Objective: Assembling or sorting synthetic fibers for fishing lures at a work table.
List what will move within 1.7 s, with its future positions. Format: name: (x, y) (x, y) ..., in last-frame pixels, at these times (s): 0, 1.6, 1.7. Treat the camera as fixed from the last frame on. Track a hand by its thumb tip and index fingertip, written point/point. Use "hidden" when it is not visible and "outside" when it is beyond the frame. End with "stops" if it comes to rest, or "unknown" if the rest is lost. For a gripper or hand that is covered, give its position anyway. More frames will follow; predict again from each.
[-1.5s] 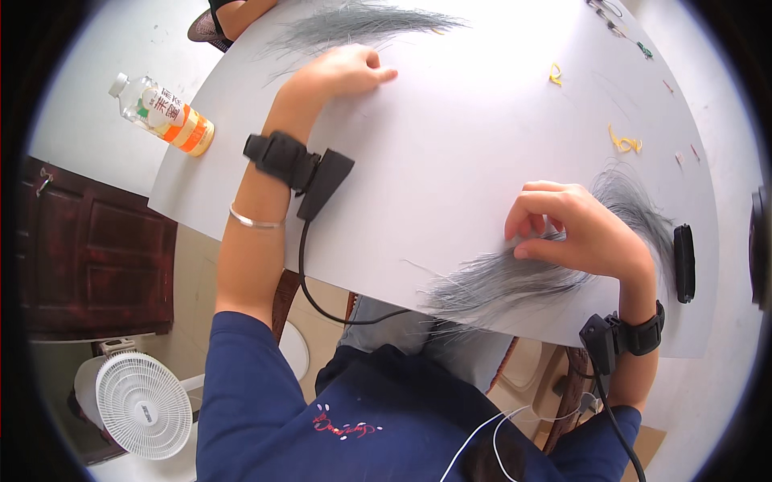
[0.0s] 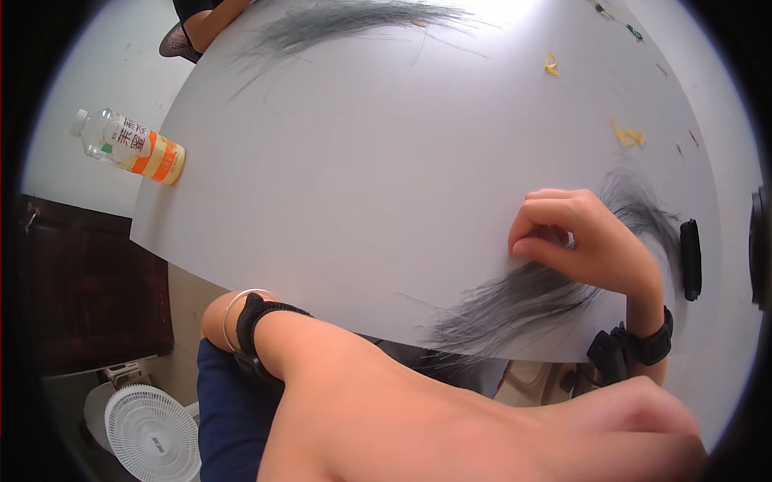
left hand: outside (511, 224)/(498, 225) (508, 225)/(494, 227)
right hand: (522, 248)/(526, 245) (530, 259)/(539, 245) (529, 265)/(538, 252)

